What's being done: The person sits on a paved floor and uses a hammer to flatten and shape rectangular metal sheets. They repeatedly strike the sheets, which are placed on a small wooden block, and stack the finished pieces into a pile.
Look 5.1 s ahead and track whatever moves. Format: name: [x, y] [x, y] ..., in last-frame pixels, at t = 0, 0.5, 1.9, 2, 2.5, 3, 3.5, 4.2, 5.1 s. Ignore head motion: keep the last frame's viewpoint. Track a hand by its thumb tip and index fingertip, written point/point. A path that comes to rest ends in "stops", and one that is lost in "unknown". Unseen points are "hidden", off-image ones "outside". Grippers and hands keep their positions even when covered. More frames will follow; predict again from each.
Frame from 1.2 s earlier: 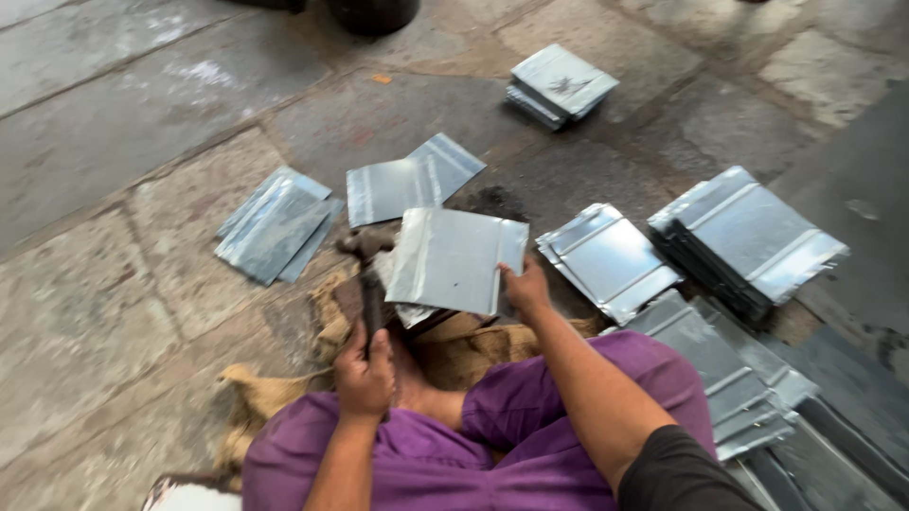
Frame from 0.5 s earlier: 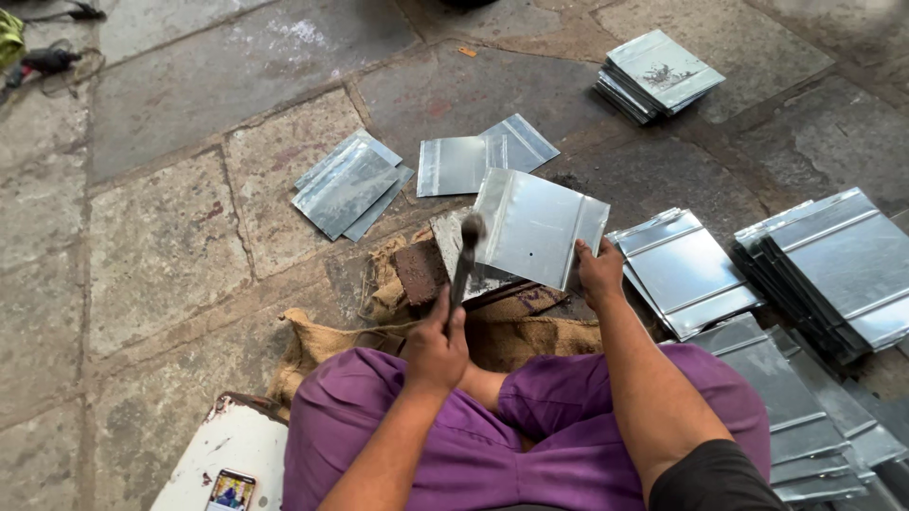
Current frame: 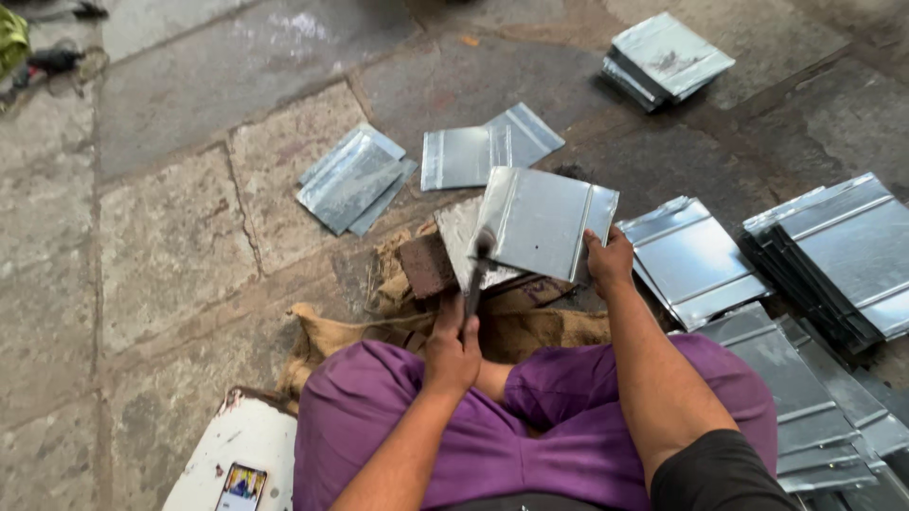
ball-peen hammer: [477, 278] [404, 244] [459, 254] [447, 228] [460, 260] [456, 264] [436, 224] [467, 269] [444, 223]
ribbed metal sheet with small dark dot: [545, 224] [529, 225] [529, 231] [527, 228] [533, 227] [534, 223] [529, 225] [525, 227] [520, 234]
left hand: [467, 305]/[455, 284] [434, 288]/[409, 262] [459, 304]/[445, 267] [450, 290]/[430, 254] [461, 317]/[445, 280] [459, 316]/[443, 281] [443, 286]/[422, 251] [462, 309]/[448, 275] [454, 290]/[433, 256]
right hand: [586, 233]/[592, 230] [579, 235]/[585, 231] [576, 228]/[578, 231] [575, 228]/[578, 229] [578, 227]/[579, 226] [578, 225]/[580, 227] [578, 227]/[577, 230] [579, 230]/[573, 234] [578, 232]/[573, 243]

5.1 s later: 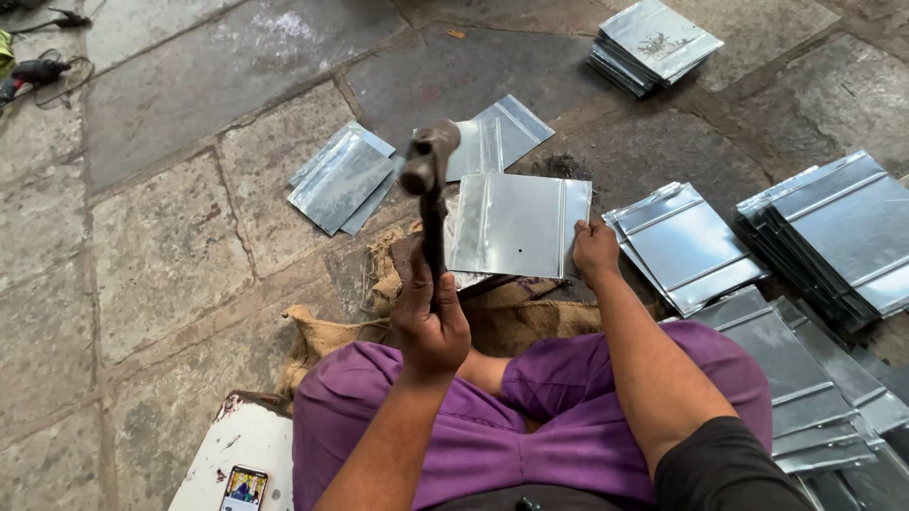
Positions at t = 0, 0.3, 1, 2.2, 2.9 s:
ball-peen hammer: [432, 220] [467, 263] [435, 221] [435, 216] [467, 247]
left hand: [446, 287]/[421, 254] [463, 303]/[449, 269] [444, 276]/[421, 239] [443, 270]/[422, 231] [464, 292]/[450, 260]
right hand: [580, 221]/[577, 233] [580, 219]/[577, 229] [574, 223]/[572, 228] [557, 232]/[572, 242] [553, 235]/[570, 246]

